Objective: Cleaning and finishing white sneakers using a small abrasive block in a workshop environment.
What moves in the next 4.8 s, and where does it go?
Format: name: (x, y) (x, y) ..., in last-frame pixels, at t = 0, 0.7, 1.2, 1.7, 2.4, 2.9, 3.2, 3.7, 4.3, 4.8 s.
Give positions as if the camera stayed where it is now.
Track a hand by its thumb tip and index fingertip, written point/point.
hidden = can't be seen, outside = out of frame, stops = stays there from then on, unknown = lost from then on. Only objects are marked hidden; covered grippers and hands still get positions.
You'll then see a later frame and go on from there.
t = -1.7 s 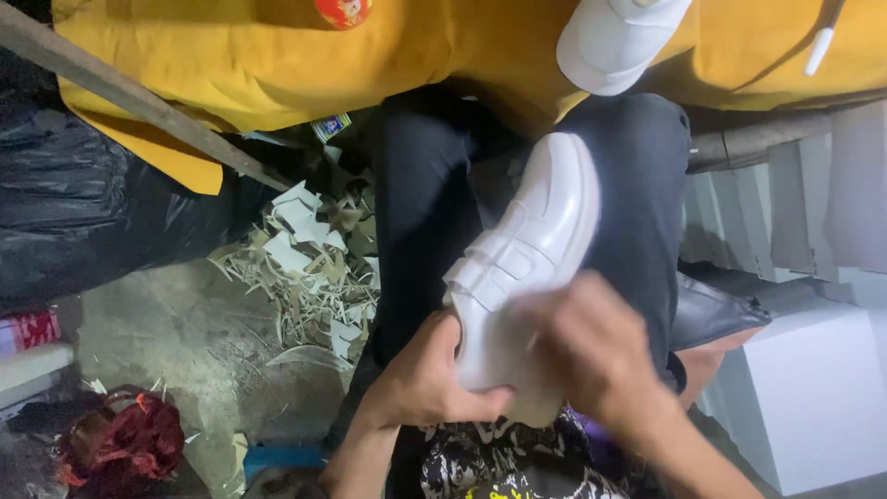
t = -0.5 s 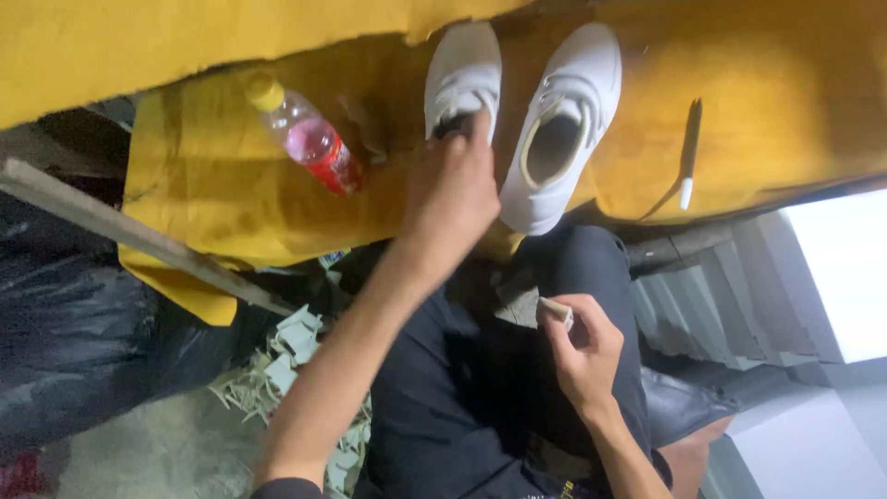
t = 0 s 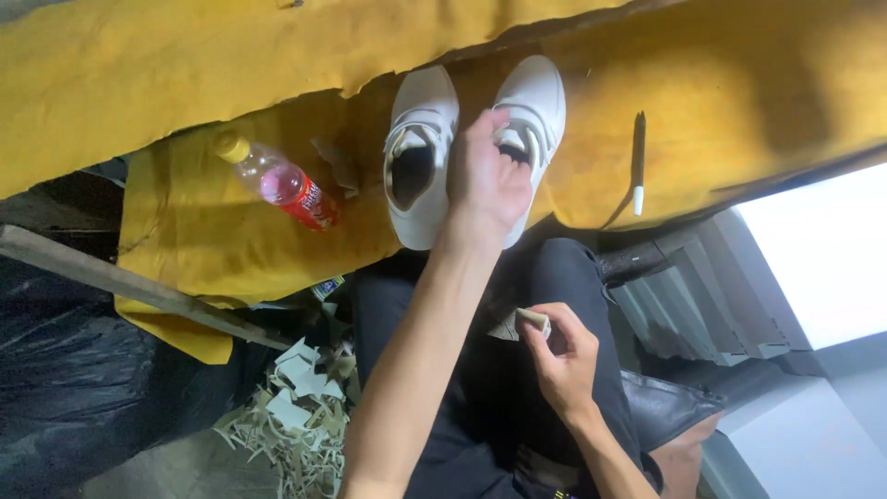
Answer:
white velcro sneaker: (524, 141) (485, 381) (480, 433) (487, 444) (489, 445) (494, 447) (498, 455) outside outside (512, 465)
small beige abrasive block: (532, 322) (615, 346) (518, 405) (524, 384) (531, 320) (544, 333) (553, 338) (531, 445) (534, 463) (669, 345)
left hand: (509, 110)/(521, 109) (405, 456)/(438, 421) (454, 491)/(453, 488) outside/(437, 492) outside outside outside outside outside outside
right hand: (526, 319)/(522, 319) (608, 352)/(612, 338) (517, 401)/(518, 395) (518, 378)/(522, 378) (531, 320)/(529, 322) (539, 341)/(540, 334) (558, 347)/(547, 340) (558, 427)/(547, 414) (587, 440)/(571, 457) (651, 343)/(651, 351)

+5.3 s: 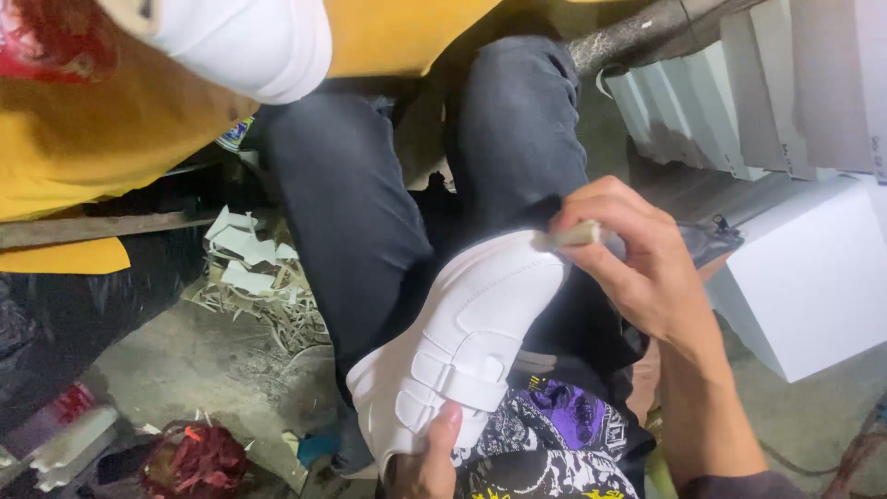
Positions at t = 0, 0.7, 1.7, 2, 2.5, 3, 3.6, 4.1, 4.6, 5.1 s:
white velcro sneaker: (460, 347) (435, 295) (422, 277) (422, 282) (429, 282) (422, 281) (411, 286) (404, 280) (396, 297) (403, 317)
small beige abrasive block: (582, 237) (610, 247) (532, 180) (518, 140) (499, 287) (520, 276) (472, 310) (491, 308) (575, 283) (553, 292)
left hand: (464, 411)/(437, 388) (401, 388)/(361, 351) (330, 261)/(376, 251) (333, 263)/(375, 254) (338, 269)/(377, 262) (325, 280)/(374, 256) (319, 275)/(366, 267) (304, 269)/(352, 255) (420, 375)/(413, 351) (466, 359)/(443, 354)
right hand: (567, 236)/(559, 232) (606, 243)/(596, 234) (530, 179)/(514, 179) (501, 142)/(501, 135) (520, 270)/(495, 269) (524, 270)/(524, 267) (471, 296)/(471, 286) (487, 298)/(482, 292) (567, 282)/(568, 277) (545, 290)/(547, 288)

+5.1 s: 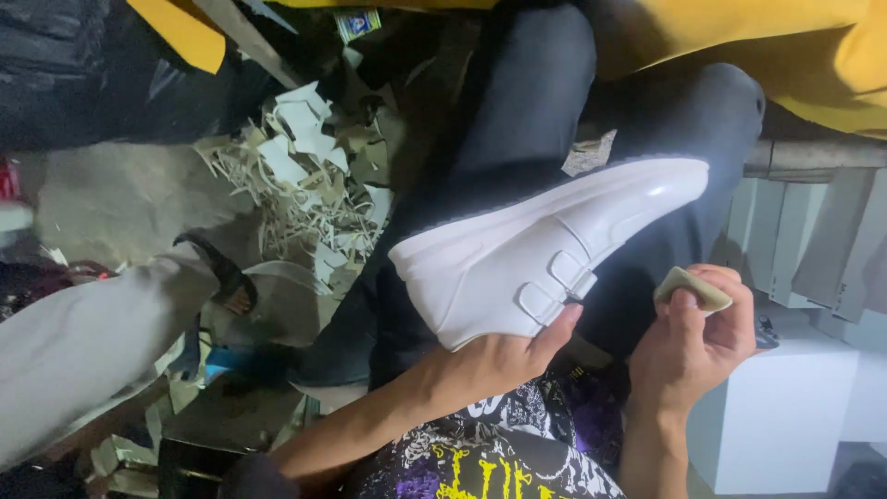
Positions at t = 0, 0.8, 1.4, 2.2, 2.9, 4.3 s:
white velcro sneaker: (538, 249) (539, 264) (556, 267) (518, 316) (487, 298) (511, 291)
small beige abrasive block: (692, 291) (559, 241) (584, 257) (695, 332) hidden hidden
left hand: (568, 316)/(575, 295) (545, 329)/(575, 310) (536, 320)/(567, 309) (503, 408)/(513, 380) (490, 363)/(505, 314) (480, 293)/(525, 328)
right hand: (685, 287)/(685, 286) (565, 237)/(561, 226) (590, 280)/(570, 268) (676, 343)/(682, 312) (520, 327)/(515, 314) (516, 338)/(503, 321)

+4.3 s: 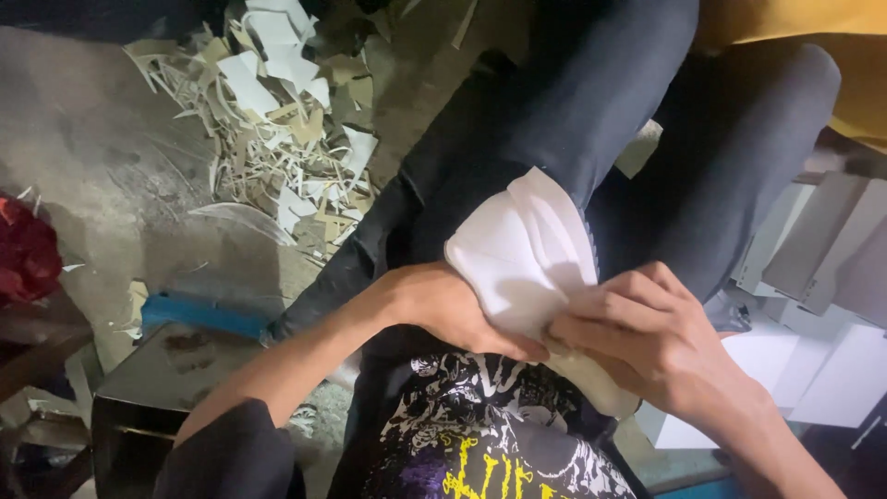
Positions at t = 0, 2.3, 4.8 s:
white velcro sneaker: (538, 277) (626, 283) (575, 258)
small beige abrasive block: hidden (840, 407) (780, 335)
left hand: (501, 275)/(551, 318) (577, 263)/(630, 283) (540, 291)/(591, 287)
right hand: (561, 337)/(551, 319) (819, 396)/(808, 372) (772, 321)/(737, 316)

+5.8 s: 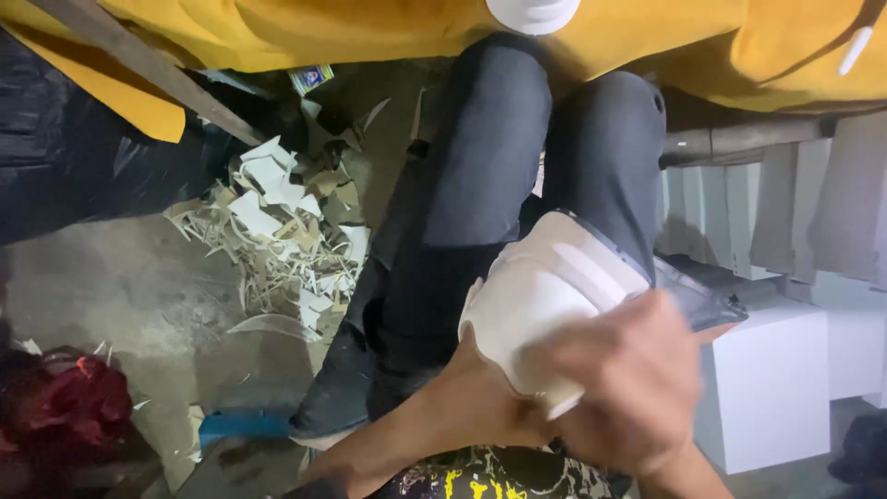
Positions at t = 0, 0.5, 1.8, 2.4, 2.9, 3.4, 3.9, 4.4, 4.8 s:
white velcro sneaker: (552, 302) (558, 298) (616, 297) (566, 288) (567, 280) (568, 282) (564, 279) (552, 278) (553, 276)
small beige abrasive block: (560, 395) (601, 353) (885, 351) (654, 355) (650, 348) (658, 366) (613, 389) (603, 351) (590, 320)
left hand: (574, 382)/(595, 327) (581, 380)/(586, 346) (616, 429)/(556, 400) (613, 402)/(620, 391) (624, 411)/(561, 393) (621, 414)/(551, 405) (606, 403)/(566, 401) (606, 405)/(610, 357) (620, 405)/(620, 375)
right hand: (600, 406)/(563, 343) (586, 322)/(584, 322) (859, 355)/(852, 341) (657, 362)/(647, 348) (652, 349)/(646, 339) (658, 372)/(650, 358) (621, 382)/(617, 371) (607, 352)/(602, 329) (592, 316)/(585, 298)

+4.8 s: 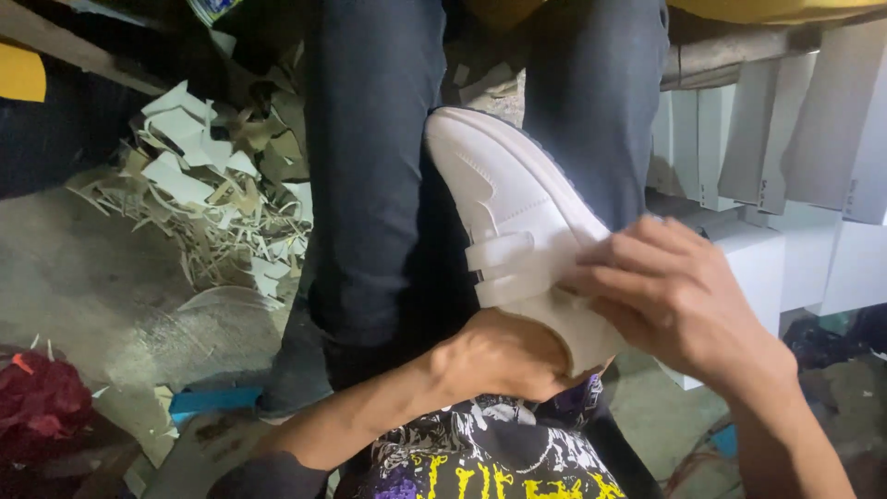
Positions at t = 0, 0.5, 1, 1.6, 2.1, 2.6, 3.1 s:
white velcro sneaker: (524, 238) (543, 247) (506, 330) outside outside stops
small beige abrasive block: (568, 294) (697, 321) (641, 63) (751, 113) outside outside outside
left hand: (599, 373)/(597, 337) (590, 386)/(520, 379) (525, 472)/(447, 427) (680, 165)/(662, 54) (543, 121)/(641, 48) (471, 137)/(479, 91) (463, 130)/(467, 111)
right hand: (571, 290)/(561, 270) (694, 324)/(672, 311) (646, 63)/(642, 77) (752, 107)/(750, 101) outside outside outside

